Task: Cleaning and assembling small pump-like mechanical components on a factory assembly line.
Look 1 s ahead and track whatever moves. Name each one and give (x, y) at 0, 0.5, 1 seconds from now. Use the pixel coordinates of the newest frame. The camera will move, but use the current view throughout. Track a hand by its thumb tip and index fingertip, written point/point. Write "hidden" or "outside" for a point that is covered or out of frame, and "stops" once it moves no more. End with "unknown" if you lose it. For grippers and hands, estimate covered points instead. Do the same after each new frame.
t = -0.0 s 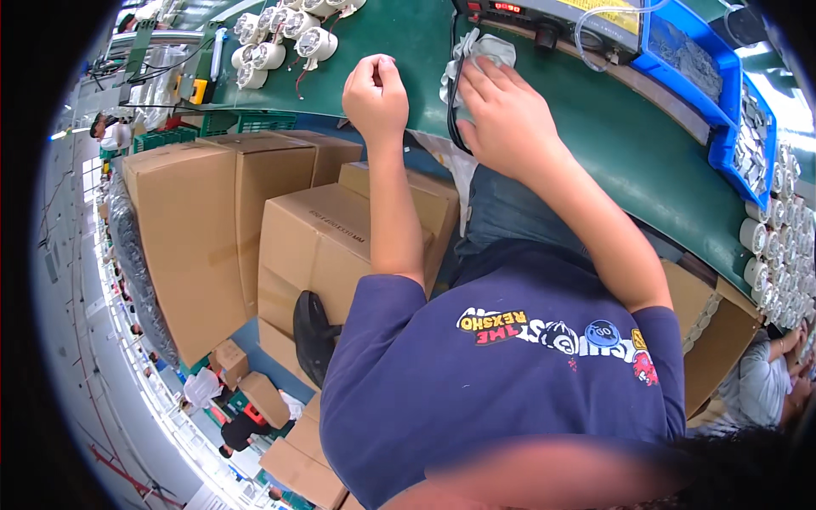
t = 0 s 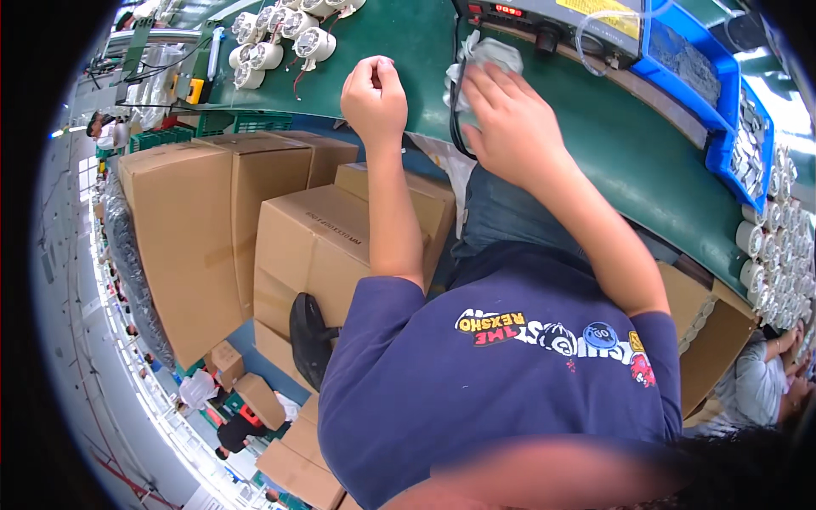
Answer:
crumpled gray-white cleaning cloth: (485, 65) (499, 58) (488, 72)
right hand: (485, 125)/(487, 80) (486, 106)/(487, 62) (482, 121)/(477, 85)

